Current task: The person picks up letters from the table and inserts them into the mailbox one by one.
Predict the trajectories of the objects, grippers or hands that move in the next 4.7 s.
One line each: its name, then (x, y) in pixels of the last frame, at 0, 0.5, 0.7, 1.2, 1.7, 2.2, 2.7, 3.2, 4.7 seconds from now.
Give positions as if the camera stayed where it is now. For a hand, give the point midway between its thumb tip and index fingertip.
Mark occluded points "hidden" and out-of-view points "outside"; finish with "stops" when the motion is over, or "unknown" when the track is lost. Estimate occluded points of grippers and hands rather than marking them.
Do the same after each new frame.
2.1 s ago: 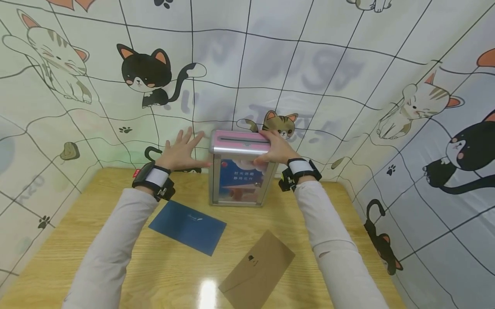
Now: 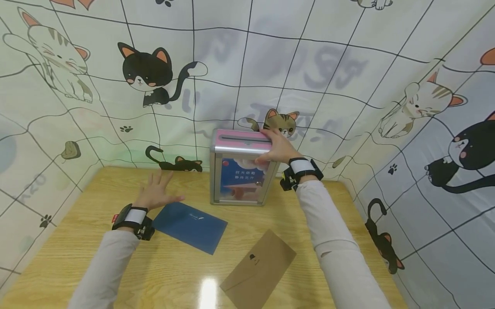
left hand: (179, 185) (180, 194) (181, 197) (183, 205) (184, 213) (183, 214) (177, 214) (177, 213) (170, 216)

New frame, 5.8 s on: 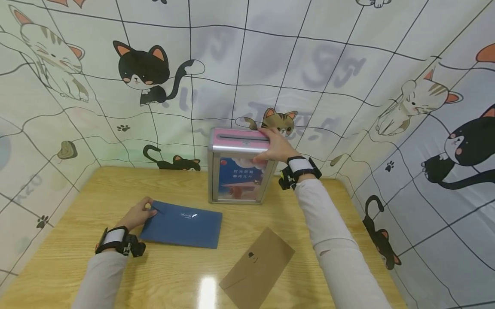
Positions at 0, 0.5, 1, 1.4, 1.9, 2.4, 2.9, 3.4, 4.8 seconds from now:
blue envelope: (183, 225) (184, 215) (184, 204) (179, 196) (179, 174) (183, 155) (189, 139) (195, 126) (212, 123)
left hand: (158, 210) (158, 204) (155, 194) (148, 187) (145, 174) (149, 162) (155, 154) (161, 143) (175, 111)

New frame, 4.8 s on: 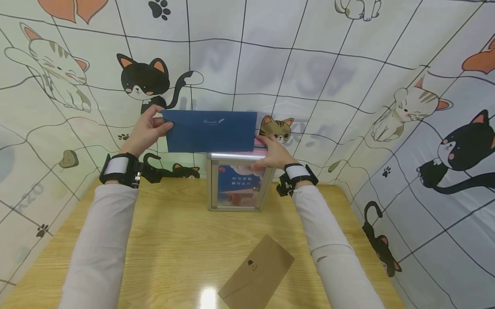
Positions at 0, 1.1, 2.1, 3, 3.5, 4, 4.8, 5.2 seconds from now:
blue envelope: (210, 131) (231, 125) (216, 118) (223, 122) (224, 124) (233, 129) hidden hidden
left hand: (174, 120) (196, 103) (186, 96) (206, 98) (212, 95) (229, 104) (249, 122) unknown

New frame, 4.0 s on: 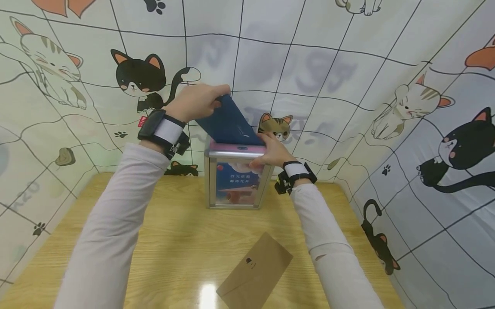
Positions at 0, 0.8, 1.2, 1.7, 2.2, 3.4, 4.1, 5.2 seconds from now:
left hand: (227, 101) (247, 120) unknown
right hand: (256, 148) (255, 147) (255, 148) (255, 148) (255, 148) (272, 146) (281, 174) (273, 197)

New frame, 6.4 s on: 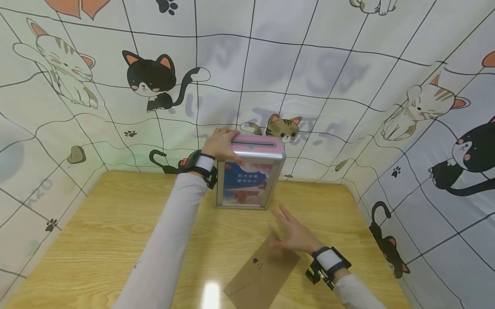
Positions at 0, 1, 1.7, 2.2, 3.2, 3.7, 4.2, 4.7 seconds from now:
right hand: (274, 227) (268, 253) (267, 257) (268, 258) (268, 256) (276, 247) (290, 245) (293, 243)

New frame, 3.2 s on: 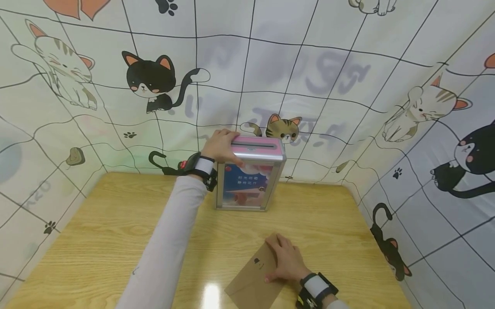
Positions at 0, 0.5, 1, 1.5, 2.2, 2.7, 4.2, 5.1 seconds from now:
brown envelope: (262, 275) (260, 276) (266, 276) (269, 275) (272, 271) (272, 259) (285, 204) (303, 186)
right hand: (268, 259) (276, 249) (291, 248) (294, 246) (297, 244) (302, 235) (319, 218) (328, 211)

